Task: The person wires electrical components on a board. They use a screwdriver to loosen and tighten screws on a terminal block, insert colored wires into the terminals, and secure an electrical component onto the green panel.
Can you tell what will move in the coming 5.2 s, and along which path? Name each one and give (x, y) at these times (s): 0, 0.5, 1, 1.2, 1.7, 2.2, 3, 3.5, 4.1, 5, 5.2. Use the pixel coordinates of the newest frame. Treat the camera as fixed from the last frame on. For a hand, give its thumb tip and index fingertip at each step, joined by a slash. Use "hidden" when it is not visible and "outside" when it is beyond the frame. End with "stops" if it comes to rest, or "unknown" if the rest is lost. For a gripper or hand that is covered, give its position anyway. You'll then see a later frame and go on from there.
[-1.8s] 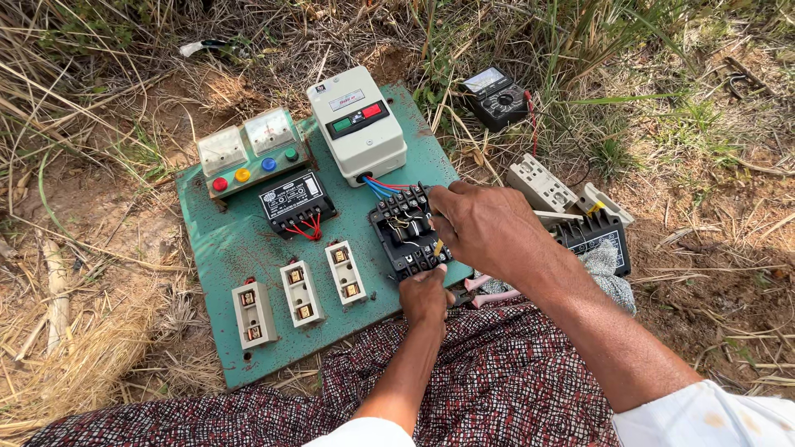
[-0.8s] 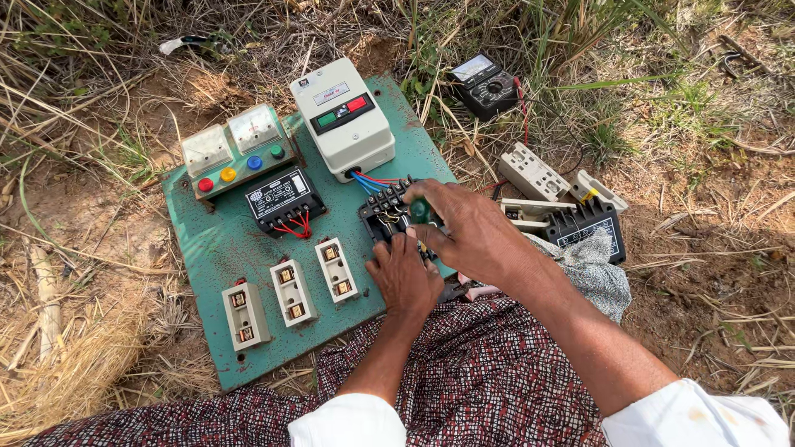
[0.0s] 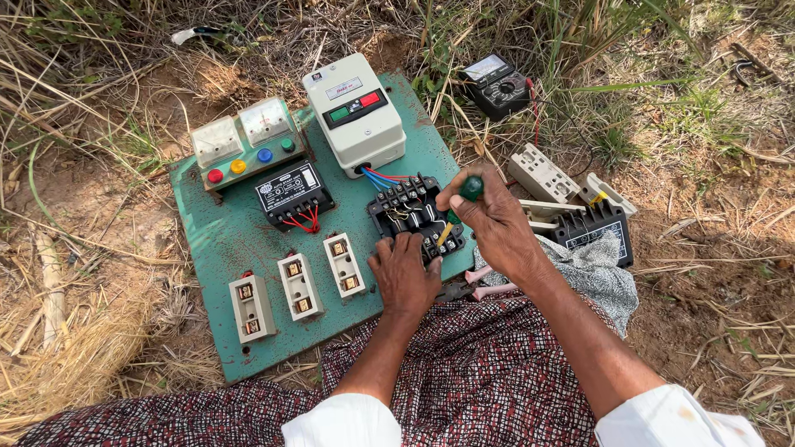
green-handled screwdriver: (457, 211) (428, 236) (441, 233) (440, 225) (437, 229) (434, 230) (441, 221) (445, 222) (446, 232) hidden hidden
left hand: (440, 264)/(420, 239) (436, 264)/(421, 241) (437, 264)/(425, 233) (440, 265)/(426, 238) (438, 263)/(424, 235) (437, 268)/(423, 235) (440, 244)/(438, 237) (445, 245)/(444, 240) (438, 246)/(443, 237) (448, 239)/(447, 230) (444, 242)/(452, 228)
right hand: (453, 197)/(453, 190) (428, 244)/(425, 204) (443, 231)/(431, 202) (443, 233)/(436, 199) (429, 229)/(431, 198) (432, 229)/(420, 197) (429, 227)/(429, 200) (434, 229)/(435, 201) (432, 207)/(431, 229) (435, 228)/(459, 199) (445, 227)/(444, 190)

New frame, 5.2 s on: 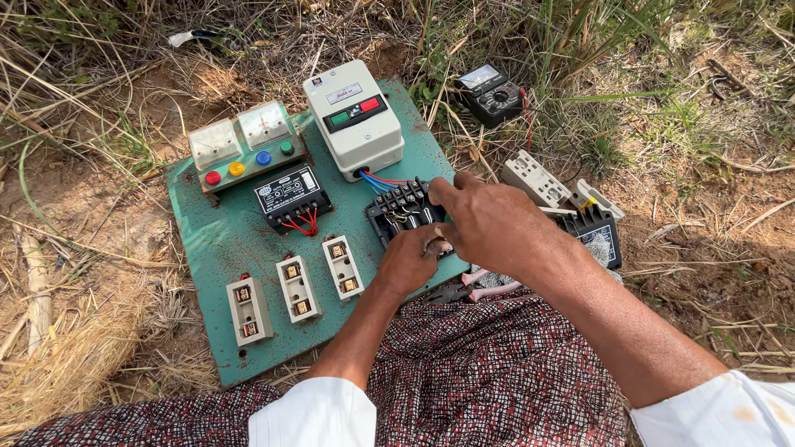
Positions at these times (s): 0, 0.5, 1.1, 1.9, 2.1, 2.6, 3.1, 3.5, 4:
green-handled screwdriver: hidden (454, 216) (454, 216) (453, 214) (452, 211) (442, 227) (444, 203) (421, 198) (395, 193)
left hand: (440, 247)/(448, 233) (453, 240)/(453, 229) (450, 240)/(451, 235) (449, 240)/(449, 237) (446, 240)/(451, 233) (449, 245)/(451, 241) (443, 233)/(454, 223) (459, 243)/(456, 227) (416, 216)/(419, 214)
right hand: (445, 231)/(444, 195) (456, 215)/(456, 195) (443, 219)/(459, 197) (439, 221)/(459, 199) (432, 212)/(454, 198) (425, 193)/(448, 222) (440, 224)/(465, 199) (446, 229)/(467, 204) (478, 230)/(469, 235)

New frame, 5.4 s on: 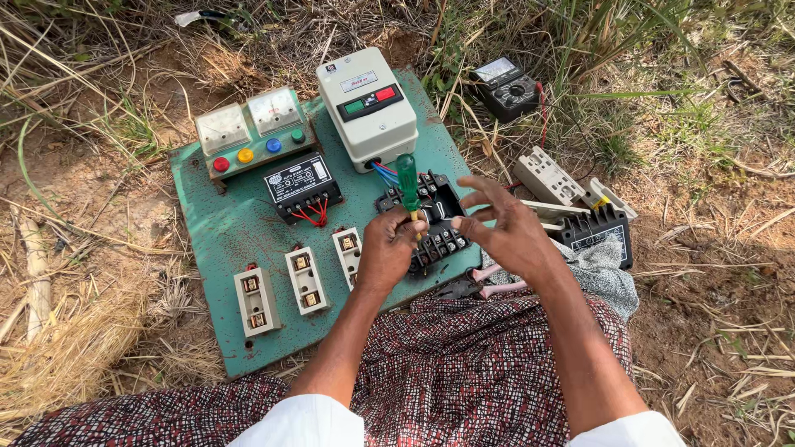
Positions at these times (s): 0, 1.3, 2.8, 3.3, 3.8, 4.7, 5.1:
green-handled screwdriver: (410, 196) (435, 211) (427, 217) (429, 231) (432, 245) (428, 242) (427, 255)
left hand: (424, 225)/(427, 225) (429, 236)/(431, 218) (426, 251)/(429, 246) (427, 255)/(433, 243) (428, 258)/(423, 260) (429, 270)/(429, 275) (429, 272)/(434, 283)
right hand: (456, 226)/(464, 183) (437, 219)/(413, 172) (414, 233)/(421, 196) (434, 198)/(441, 238) (428, 208)/(430, 241) (430, 233)/(409, 204) (422, 247)/(439, 221)

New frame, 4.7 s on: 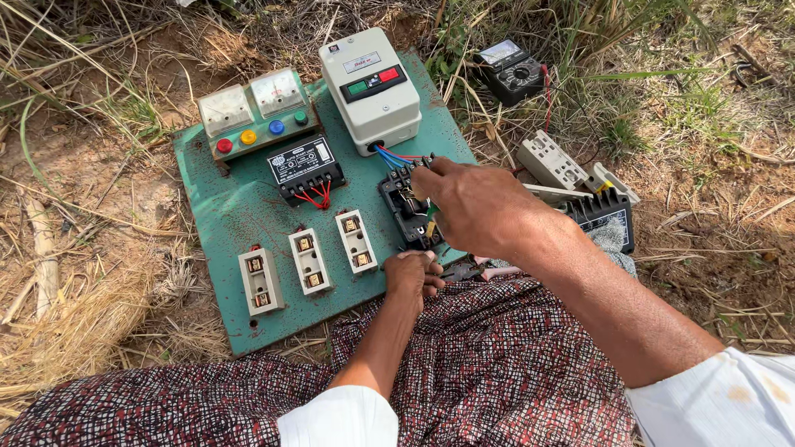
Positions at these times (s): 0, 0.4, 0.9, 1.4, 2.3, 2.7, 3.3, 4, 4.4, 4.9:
left hand: (431, 253)/(431, 258) (431, 255)/(436, 266) (434, 274)/(431, 285) (434, 229)/(429, 212) (438, 222)/(444, 208) (447, 222)/(452, 205) (444, 208)/(452, 194) (459, 237)/(455, 239) (450, 239)/(446, 228) (456, 228)/(453, 224)
right hand: (433, 209)/(413, 180) (425, 224)/(442, 199) (451, 233)/(437, 206) (429, 223)/(418, 197) (422, 216)/(450, 196) (433, 218)/(435, 200) (419, 229)/(415, 213) (400, 211)/(425, 240) (401, 187)/(416, 218) (421, 162)/(420, 197)

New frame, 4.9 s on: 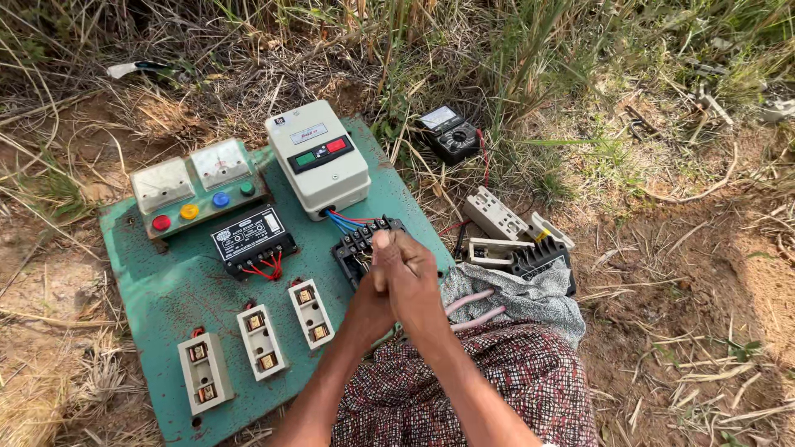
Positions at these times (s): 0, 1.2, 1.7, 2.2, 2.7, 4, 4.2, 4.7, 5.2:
green-handled screwdriver: hidden (481, 238) (479, 230) (417, 237) (395, 236) (246, 307) (232, 311) (237, 307) (244, 303)
black finned cover with white label: (542, 258) (582, 217) (616, 186) (622, 238) (575, 206) (313, 287) (301, 291) (304, 293) (309, 295)
grey cloth rag: (522, 296) (548, 282) (536, 279) (526, 292) (523, 282) (551, 265) (610, 170) (404, 259) (437, 246)
left hand: (417, 291)/(414, 285) (486, 262)/(481, 237) (508, 252)/(499, 238) (449, 240)/(444, 248) (427, 241)/(420, 232) (275, 299)/(257, 278) (262, 305)/(244, 285) (265, 300)/(251, 282) (271, 296)/(256, 277)
right hand: (379, 235)/(380, 269) (607, 202)/(600, 191) (640, 152)/(630, 142) (646, 203)/(628, 197) (602, 172)/(587, 165) (619, 214)/(609, 200) (679, 158)/(667, 155) (403, 285)/(404, 257) (472, 242)/(471, 225)

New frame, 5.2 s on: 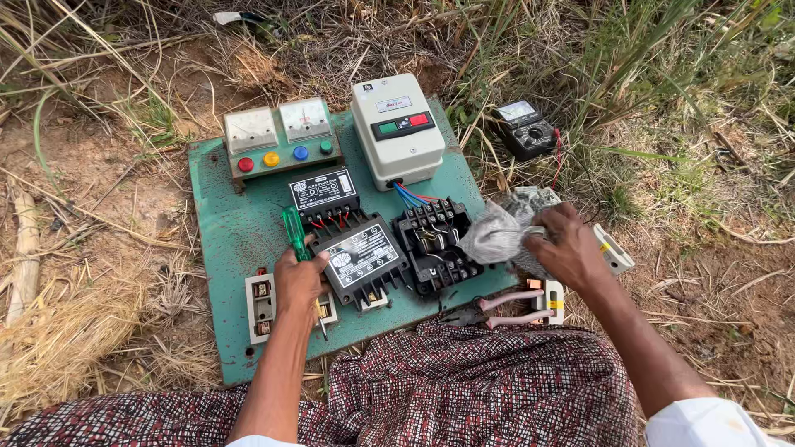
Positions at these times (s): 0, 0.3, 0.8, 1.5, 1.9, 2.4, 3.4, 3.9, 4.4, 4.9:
grey cloth rag: (507, 233) (480, 232) (478, 224) (472, 227) (469, 234) (493, 239) stops
right hand: (534, 238)/(534, 221) (470, 260)/(460, 244) (478, 239)/(476, 217) (447, 280)/(445, 263) (451, 286)/(453, 273) (466, 267)/(474, 245) (492, 244)/(488, 244) (471, 252)/(481, 249) (465, 241)/(470, 239) (453, 258)/(461, 246)

